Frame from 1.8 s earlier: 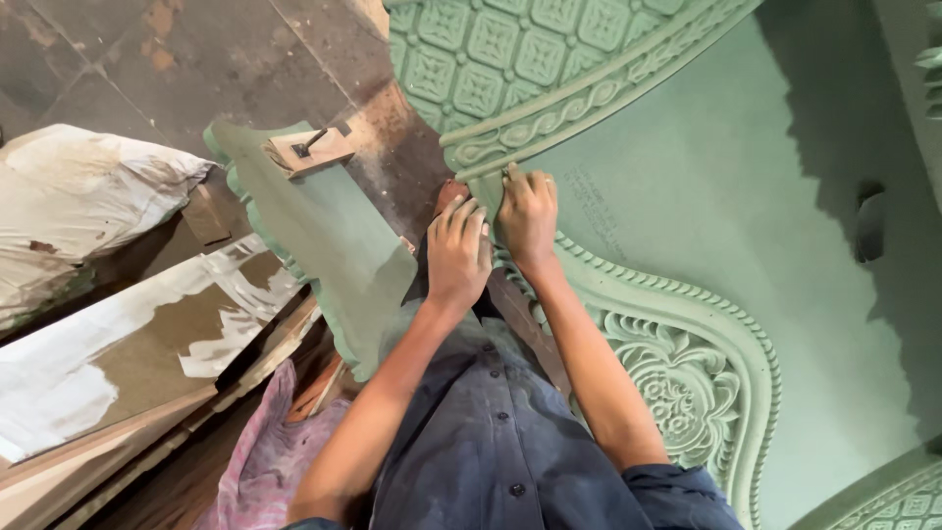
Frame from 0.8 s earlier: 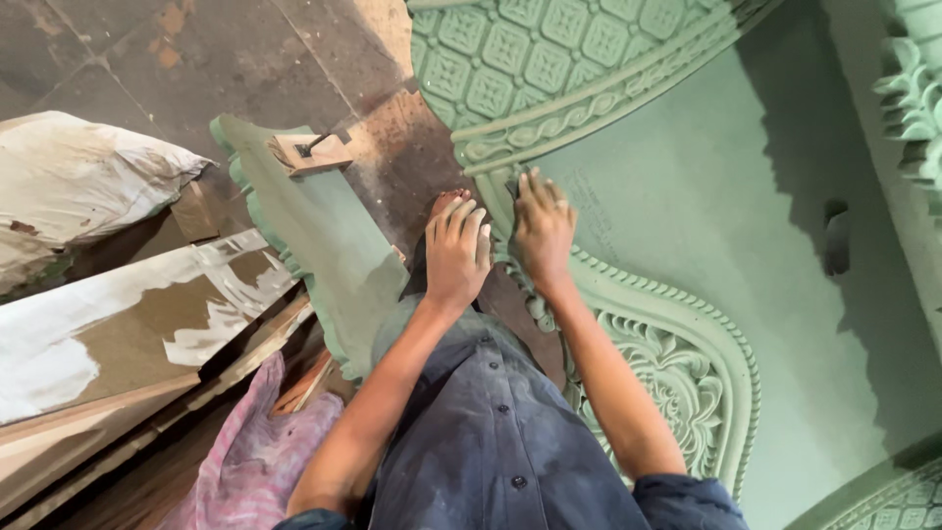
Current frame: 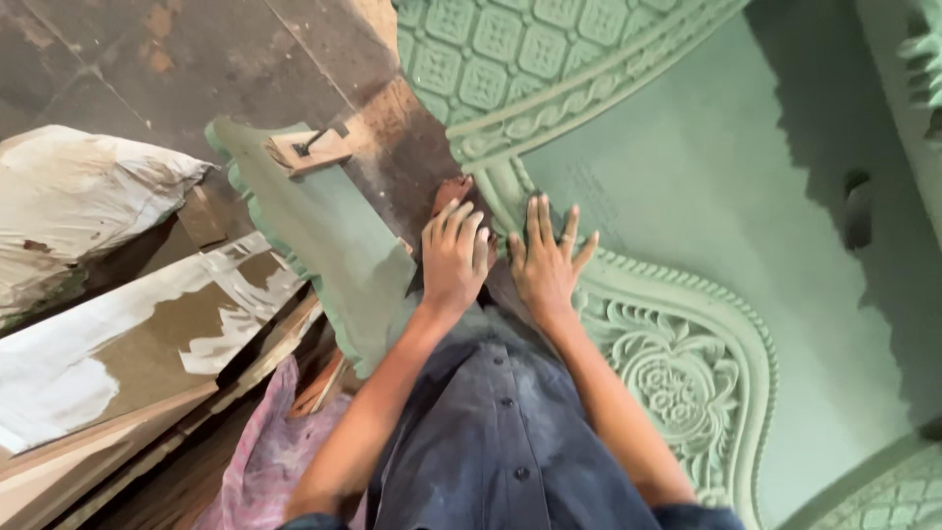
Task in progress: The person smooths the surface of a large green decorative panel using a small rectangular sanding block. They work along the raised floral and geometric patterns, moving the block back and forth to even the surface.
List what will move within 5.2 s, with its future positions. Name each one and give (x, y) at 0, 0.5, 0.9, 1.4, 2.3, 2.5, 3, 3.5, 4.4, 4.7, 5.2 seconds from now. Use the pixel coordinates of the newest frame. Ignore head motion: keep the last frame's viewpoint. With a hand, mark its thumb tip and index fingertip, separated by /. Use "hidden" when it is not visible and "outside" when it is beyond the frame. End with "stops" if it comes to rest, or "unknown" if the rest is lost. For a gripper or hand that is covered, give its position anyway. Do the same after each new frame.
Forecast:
small dark gray sanding block: hidden hidden (627, 261) (605, 263) (605, 237) (641, 249) (676, 266) (685, 291) (672, 450) (660, 436) (656, 464)
left hand: (486, 236)/(482, 220) (490, 234)/(485, 216) (472, 232)/(470, 216) (521, 248)/(536, 217) (576, 261)/(603, 232) (590, 279)/(632, 255) (631, 289)/(681, 274) (637, 308)/(683, 299) (642, 448)/(668, 451) (645, 434)/(660, 439) (636, 462)/(652, 467)
right hand: (507, 224)/(531, 187) (511, 243)/(558, 211) (573, 267)/(617, 244) (563, 276)/(603, 250) (584, 273)/(596, 253) (606, 308)/(616, 296) (625, 333)/(635, 328) (643, 372)/(653, 368) (632, 480)/(637, 476) (647, 479)/(650, 484) (636, 484)/(639, 480)

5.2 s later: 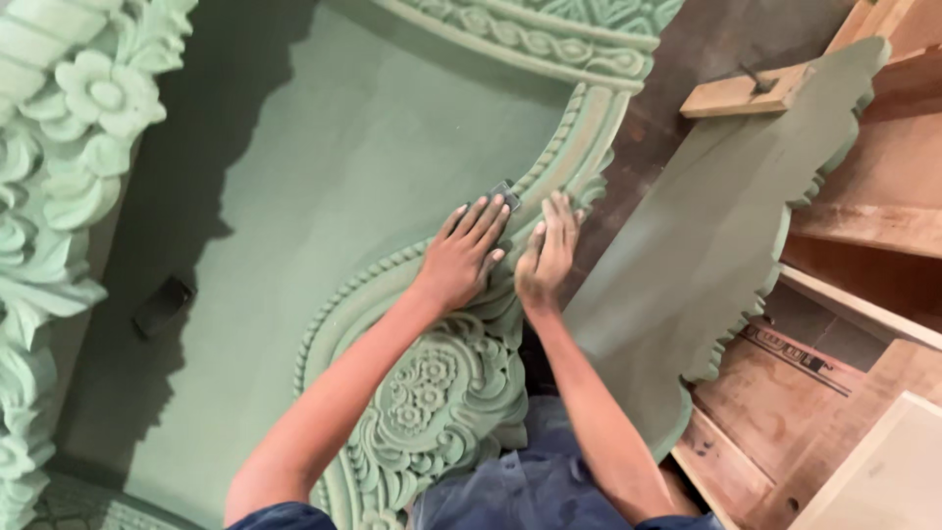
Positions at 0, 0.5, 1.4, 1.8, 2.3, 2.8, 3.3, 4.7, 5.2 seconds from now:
small dark gray sanding block: (503, 199) (557, 149) (570, 88) (582, 78) (539, 149) (425, 235) (312, 341) (312, 498) (310, 497)
left hand: (504, 253)/(509, 207) (568, 185)/(570, 132) (577, 150)/(572, 101) (588, 142)/(583, 90) (557, 200)/(542, 148) (462, 260)/(424, 228) (338, 368)/(298, 349) outside outside
right hand: (545, 224)/(548, 201) (552, 228)/(563, 204) (553, 228)/(576, 202) (557, 224)/(578, 197) (564, 218)/(581, 190) (522, 220)/(529, 194) (328, 363)/(308, 337) outside/(317, 511) (346, 528)/(311, 501)

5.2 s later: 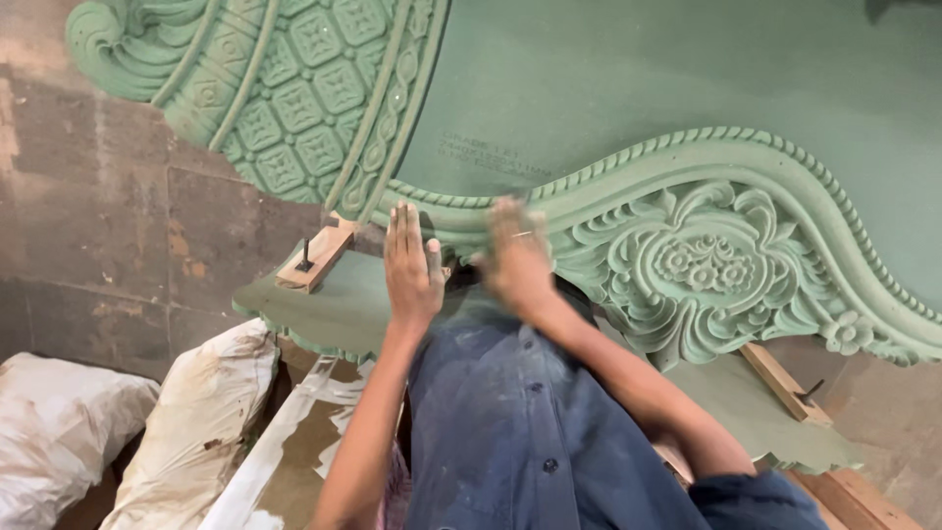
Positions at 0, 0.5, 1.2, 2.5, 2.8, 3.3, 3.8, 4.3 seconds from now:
small dark gray sanding block: (509, 203) (488, 206) (433, 206) (554, 217) (604, 193) (653, 185) (771, 134) (852, 172)
left hand: (433, 241)/(409, 206) (416, 250)/(390, 224) (411, 254)/(386, 229) (537, 253)/(512, 217) (566, 248)/(541, 214) (643, 227)/(616, 189) (686, 199)/(668, 163) (741, 189)/(732, 145)
right hand: (479, 254)/(500, 204) (480, 256)/(480, 221) (439, 233)/(411, 201) (561, 247)/(536, 220) (620, 224)/(587, 200) (623, 226)/(608, 198) (770, 160)/(758, 138) (809, 173)/(820, 145)

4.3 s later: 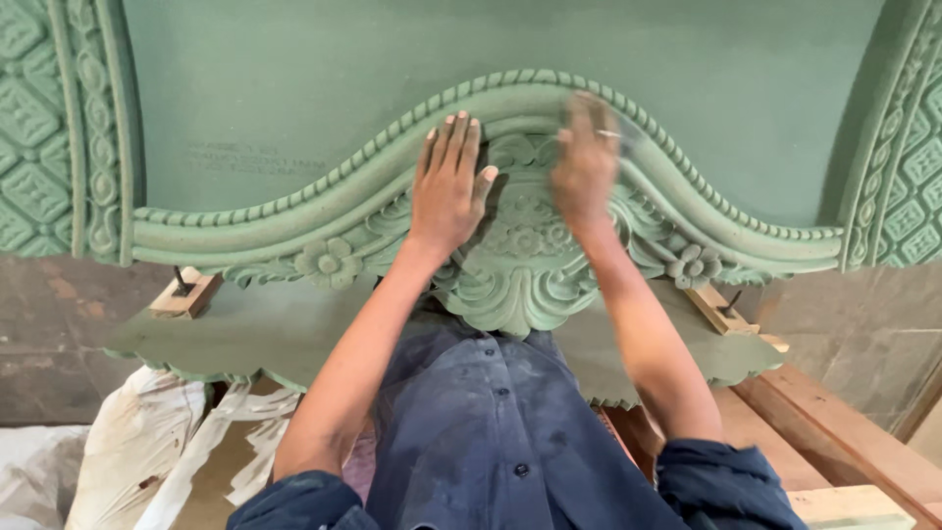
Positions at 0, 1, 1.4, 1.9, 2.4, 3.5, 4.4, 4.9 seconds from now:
small dark gray sanding block: (606, 125) (711, 237) (728, 262) (757, 268) (634, 151) (705, 247) (782, 287) (766, 247)
left hand: (491, 169)/(471, 123) (641, 223)/(656, 175) (661, 241)/(672, 196) (658, 226)/(667, 179) (569, 194)/(551, 145) (640, 202)/(645, 152) (710, 251)/(717, 208) (673, 255)/(680, 214)
right hand: (568, 134)/(571, 102) (671, 237)/(686, 209) (679, 249)/(700, 228) (717, 253)/(743, 236) (573, 145)/(603, 111) (652, 236)/(683, 213) (749, 261)/(790, 248) (737, 245)/(757, 226)

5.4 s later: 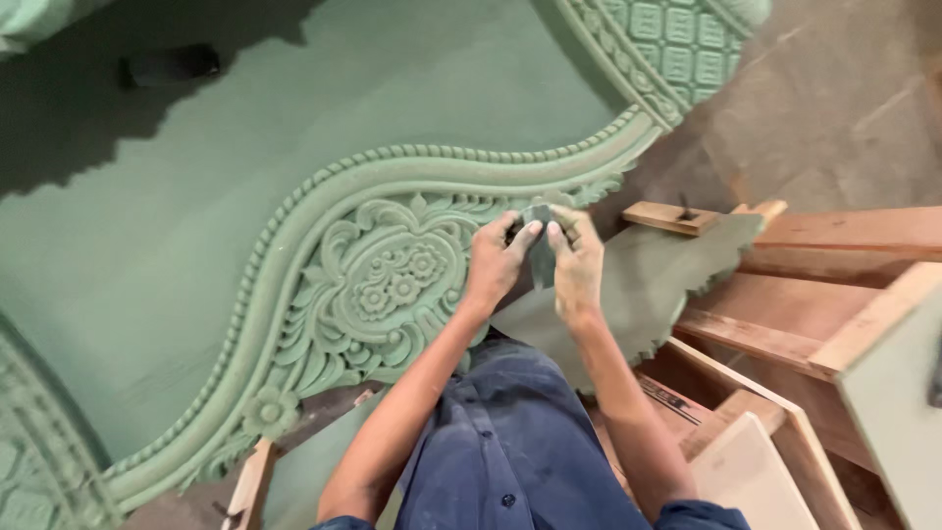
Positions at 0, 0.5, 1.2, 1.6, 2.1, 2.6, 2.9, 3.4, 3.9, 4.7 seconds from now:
small dark gray sanding block: (540, 240) (579, 244) (683, 98) (704, 123) (669, 115) (683, 122) (684, 135) (644, 100) (651, 122) (626, 129)
left hand: (538, 224)/(535, 214) (577, 236)/(567, 241) (633, 132)/(612, 119) (630, 133)/(612, 119) (634, 127)/(614, 112) (633, 124)/(615, 108) (633, 126)/(616, 112) (625, 126)/(612, 109) (624, 122)/(611, 107) (586, 141)/(575, 124)
right hand: (549, 224)/(549, 208) (581, 251)/(583, 224) (687, 114)/(690, 105) (695, 130)/(694, 119) (681, 137)/(676, 121) (676, 124)/(672, 112) (677, 130)/(673, 117) (661, 131)/(659, 115) (659, 137)/(655, 121) (638, 152)/(631, 138)

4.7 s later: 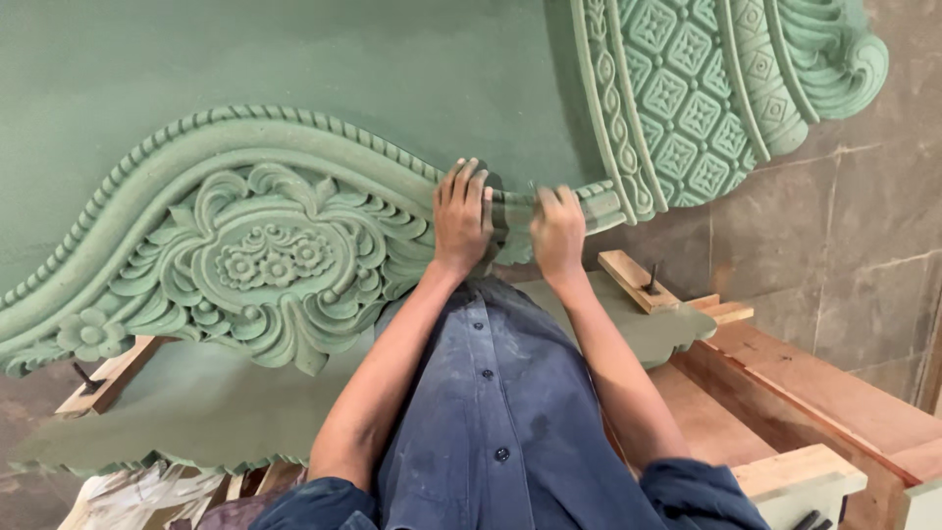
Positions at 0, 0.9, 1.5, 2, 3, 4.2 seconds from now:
small dark gray sanding block: (540, 193) (519, 168) (508, 173) (510, 211) (501, 195) (476, 169)
left hand: (489, 194)/(484, 174) (492, 197)/(485, 175) (489, 196)/(481, 177) (485, 194)/(479, 176) (451, 195)/(446, 178) (439, 198)/(434, 172)
right hand: (546, 220)/(542, 203) (524, 192)/(528, 191) (513, 190)/(516, 191) (511, 215)/(517, 214) (500, 194)/(505, 194) (479, 174)/(483, 176)

